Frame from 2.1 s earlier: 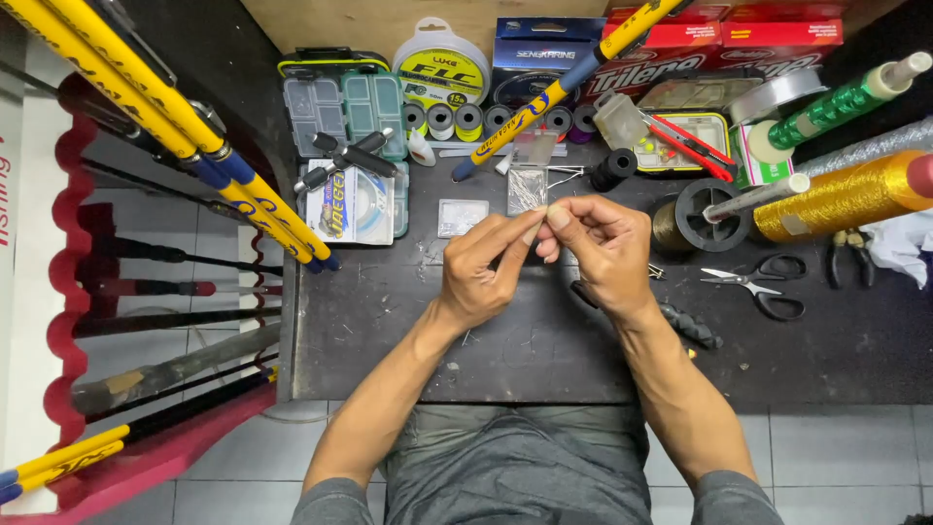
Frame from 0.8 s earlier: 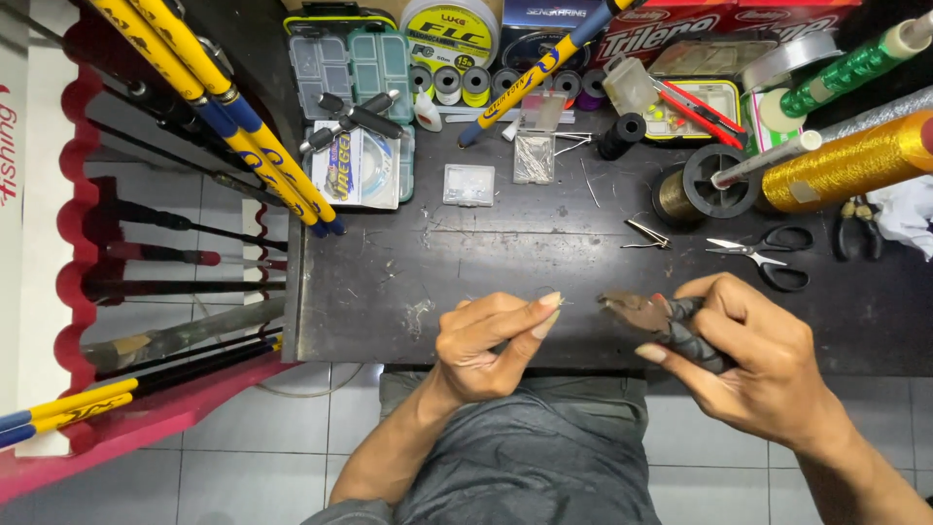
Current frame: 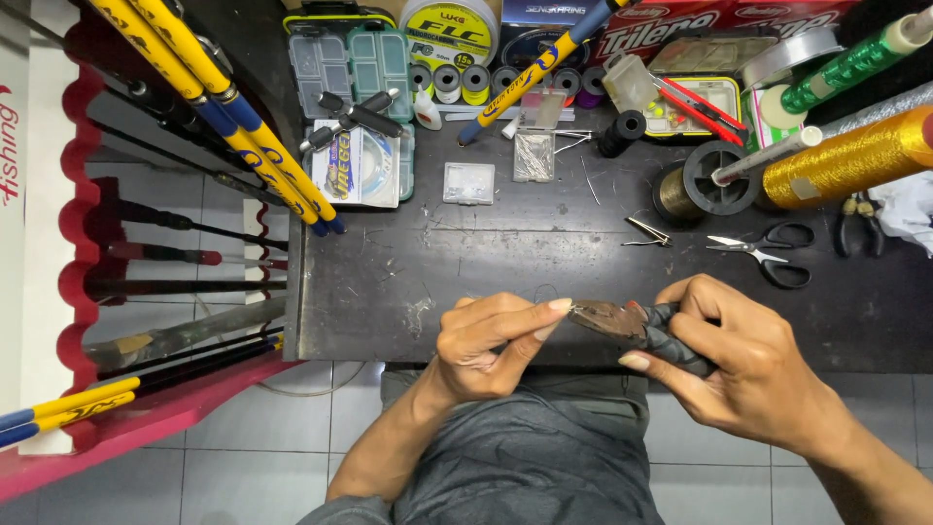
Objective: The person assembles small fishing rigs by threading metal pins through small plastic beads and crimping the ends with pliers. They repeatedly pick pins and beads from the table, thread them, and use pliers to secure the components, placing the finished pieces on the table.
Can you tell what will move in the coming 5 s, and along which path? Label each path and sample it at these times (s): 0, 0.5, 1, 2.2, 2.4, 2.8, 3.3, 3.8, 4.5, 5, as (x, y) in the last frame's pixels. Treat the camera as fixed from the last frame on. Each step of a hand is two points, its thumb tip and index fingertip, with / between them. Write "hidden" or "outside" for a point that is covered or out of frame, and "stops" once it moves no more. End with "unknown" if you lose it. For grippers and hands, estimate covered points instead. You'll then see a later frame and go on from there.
rusty pliers with black wrapped handles: (649, 331) (671, 328) (676, 331) (681, 350) (674, 352) (670, 357) (673, 358) (681, 358) (729, 336) (743, 320)
yellow-handled needle tool: hidden (494, 315) hidden hidden hidden (539, 295) (539, 292) (505, 301) (466, 298) (447, 303)
tiny metal pin rig: (573, 306) (584, 305) (590, 308) (599, 326) (597, 322) (595, 320) (599, 318) (606, 322) (684, 294) (719, 270)
left hand: (546, 318)/(557, 306) (554, 306)/(572, 305) (569, 313)/(579, 311) (582, 332)/(583, 326) (576, 330)/(580, 324) (576, 328)/(581, 330) (577, 328)/(587, 329) (575, 326)/(599, 331) (518, 288)/(562, 265) (570, 265)/(537, 275)
right hand: (630, 358)/(690, 357) (701, 325)/(734, 363) (675, 332)/(731, 360) (674, 344)/(732, 381) (651, 371)/(702, 386) (648, 380)/(691, 388) (646, 376)/(686, 382) (697, 385)/(657, 348) (743, 343)/(705, 334) (760, 318)/(721, 342)

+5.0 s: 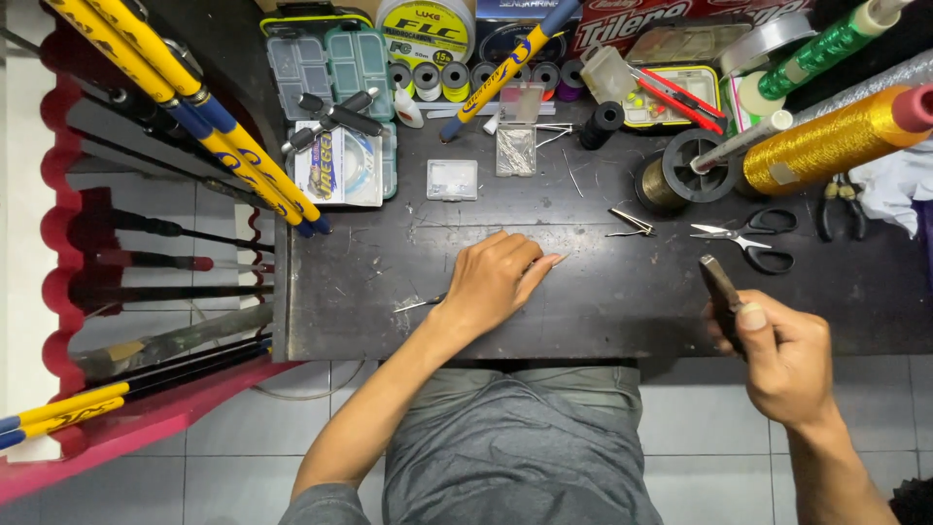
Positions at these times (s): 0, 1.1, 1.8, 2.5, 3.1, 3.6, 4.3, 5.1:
rusty pliers with black wrapped handles: (729, 306) (668, 302) (668, 300) (667, 299) (668, 299) (666, 296) (628, 290) (626, 291)
yellow-handled needle tool: (437, 300) (468, 290) stops
small frosted plastic box: (608, 74) (608, 74) (608, 74) (612, 62) (631, 88) (655, 120) (519, 250) (513, 257)
tiny metal pin rig: (706, 258) (646, 260) (647, 260) (647, 259) (644, 262) (640, 258) (570, 256) (567, 258)
left hand: (558, 258)/(526, 270) (461, 227)/(442, 204) (439, 253)/(429, 276) (623, 104)/(632, 106) (618, 95)/(623, 84) (645, 163)/(672, 54) (519, 224)/(561, 191) (484, 199)/(553, 269)
right hand: (746, 304)/(710, 330) (680, 298)/(662, 329) (681, 299)/(664, 330) (682, 299)/(664, 331) (681, 301)/(663, 329) (677, 296)/(662, 329) (628, 289)/(609, 290) (627, 291)/(608, 292)

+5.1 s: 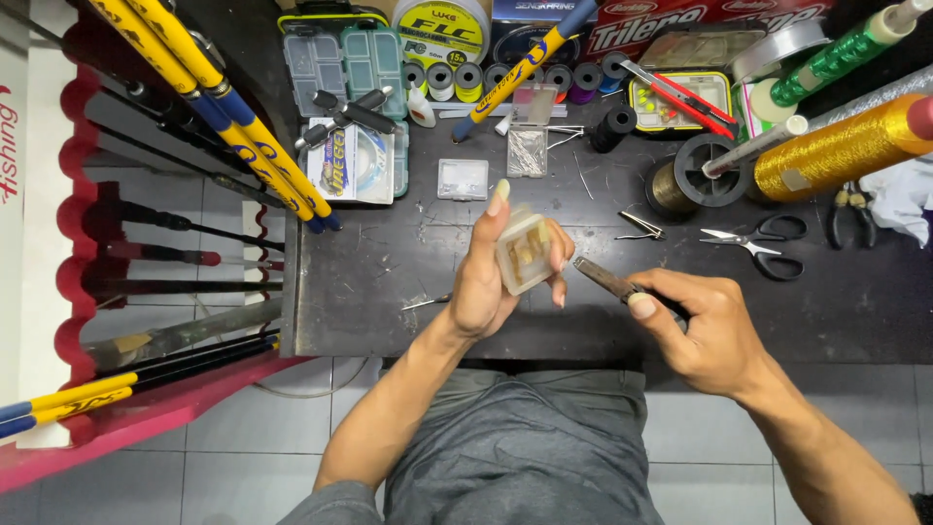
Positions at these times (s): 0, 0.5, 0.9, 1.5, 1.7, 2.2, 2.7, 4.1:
rusty pliers with black wrapped handles: (634, 293) (623, 302) (627, 303) (602, 276) (602, 258) (589, 193) stops
small frosted plastic box: (526, 254) (538, 263) (481, 251) (444, 244) (435, 242) (411, 223) stops
tiny metal pin rig: (576, 260) (549, 279) (549, 262) (549, 243) (547, 219) (545, 143) (542, 139) (535, 156)
left hand: (495, 198)/(563, 269) (549, 201)/(574, 242) (591, 205)/(569, 239) (478, 233)/(448, 231) (469, 245)/(425, 227) (553, 164)/(534, 127) (539, 140)/(538, 124) (530, 148)/(531, 147)
right hand: (635, 293)/(616, 294) (619, 310)/(617, 300) (610, 307)/(623, 308) (591, 292)/(616, 268) (586, 275)/(625, 272) (567, 205)/(610, 231) (561, 202)/(590, 234) (574, 200)/(605, 218)

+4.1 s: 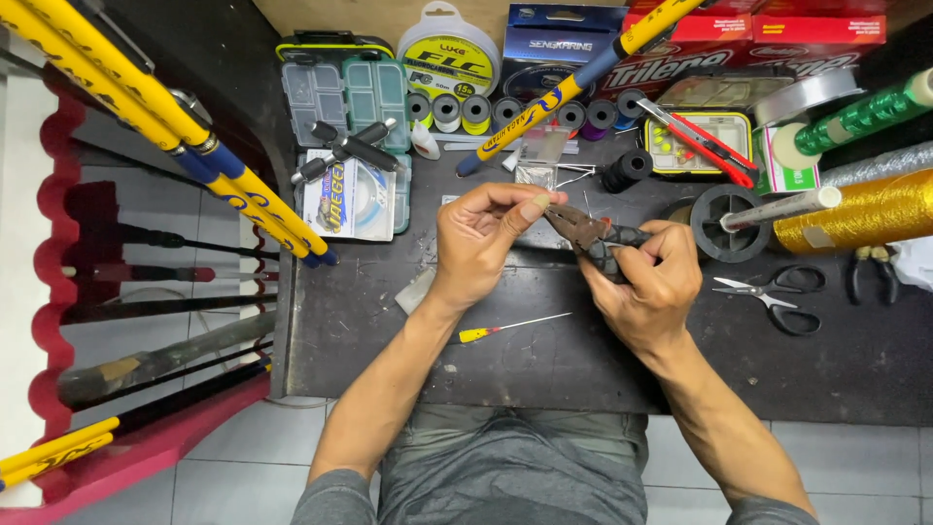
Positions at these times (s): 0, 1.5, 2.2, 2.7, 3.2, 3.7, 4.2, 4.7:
rusty pliers with black wrapped handles: (602, 241) (595, 247) (614, 231) (617, 279) (625, 301) (611, 296) (595, 290) (595, 290)
yellow-handled needle tool: (475, 334) (475, 334) (475, 334) (475, 334) (475, 322) (476, 309) (466, 293) (470, 290)
left hand: (545, 203)/(546, 200) (540, 213)/(539, 206) (517, 227)/(508, 240) (533, 287)/(532, 285) (542, 332)/(553, 309) (525, 242)/(542, 226) (519, 194)/(527, 182) (521, 193)/(528, 182)
right hand: (588, 246)/(619, 265) (582, 253)/(612, 274) (596, 233)/(628, 261) (602, 291)/(632, 297) (623, 318)/(638, 307) (554, 216)/(555, 206) (538, 191)/(541, 189) (534, 193)/(537, 195)

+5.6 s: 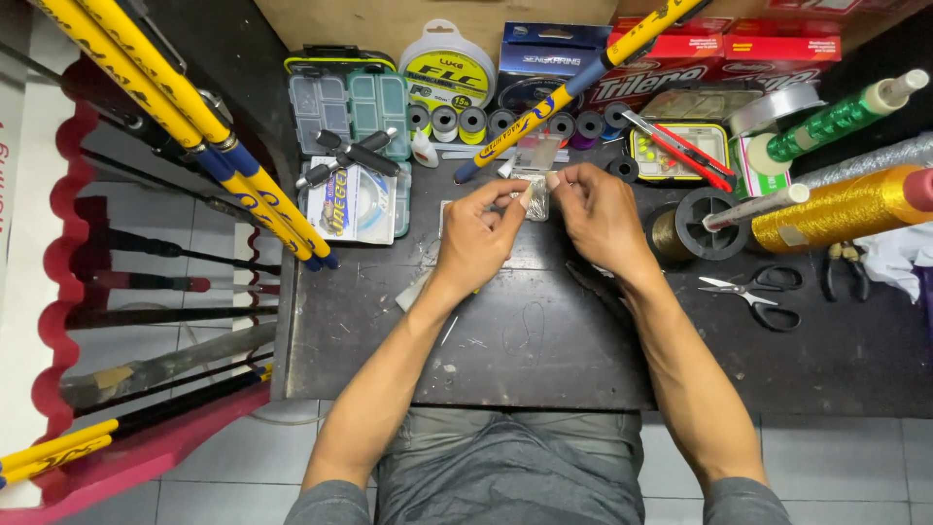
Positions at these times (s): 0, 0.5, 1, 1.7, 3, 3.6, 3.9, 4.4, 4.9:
yellow-handled needle tool: (453, 322) hidden hidden hidden (495, 306) (475, 332) hidden hidden hidden
tiny metal pin rig: (542, 175) (560, 206) (567, 204) (562, 204) (555, 208) (558, 208) (566, 219) (562, 217) (571, 215)
left hand: (521, 202)/(529, 188) (550, 218)/(559, 209) (553, 220)/(567, 203) (550, 222)/(564, 202) (545, 226)/(553, 207) (551, 227)/(554, 204) (558, 232)/(575, 219) (547, 233)/(568, 222) (550, 228)/(571, 216)
right hand: (551, 185)/(552, 190) (576, 208)/(572, 213) (572, 209)/(569, 216) (570, 209)/(567, 216) (599, 202)/(580, 207) (586, 219)/(572, 196) (570, 232)/(564, 205) (567, 222)/(562, 212) (569, 221)/(563, 218)

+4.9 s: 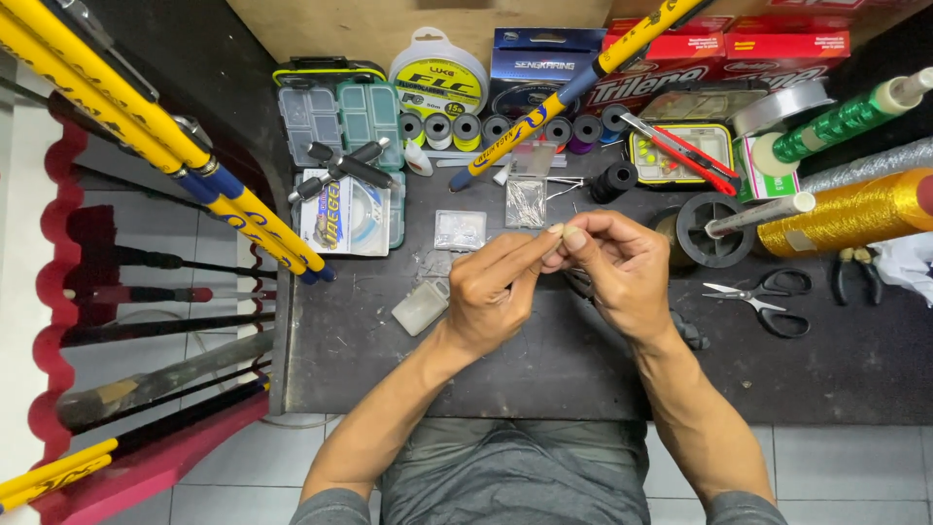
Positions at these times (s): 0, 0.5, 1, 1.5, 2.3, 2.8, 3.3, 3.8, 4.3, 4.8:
rusty pliers with black wrapped handles: (672, 321) (672, 321) (672, 321) (672, 321) (672, 321) (623, 307) (625, 319) (665, 386) (640, 378) (639, 375)
tiny metal pin rig: (564, 227) (568, 231) (563, 226) (564, 229) (564, 226) (532, 261) (537, 326) (546, 340) (558, 342) (562, 332)
left hand: (542, 242)/(563, 231) (553, 252)/(567, 237) (547, 246)/(558, 224) (553, 250)/(561, 224) (548, 247)/(554, 223) (520, 282)/(524, 261) (529, 343)/(534, 329) (536, 358)/(535, 347) (543, 361)/(544, 348) (545, 356)/(549, 341)
right hand: (563, 232)/(558, 229) (572, 235)/(563, 236) (579, 231)/(574, 218) (568, 228)/(569, 230) (573, 227)/(575, 227) (615, 326)/(636, 288) (616, 335)/(639, 301) (638, 392)/(692, 384) (619, 393)/(676, 403) (623, 391)/(675, 400)

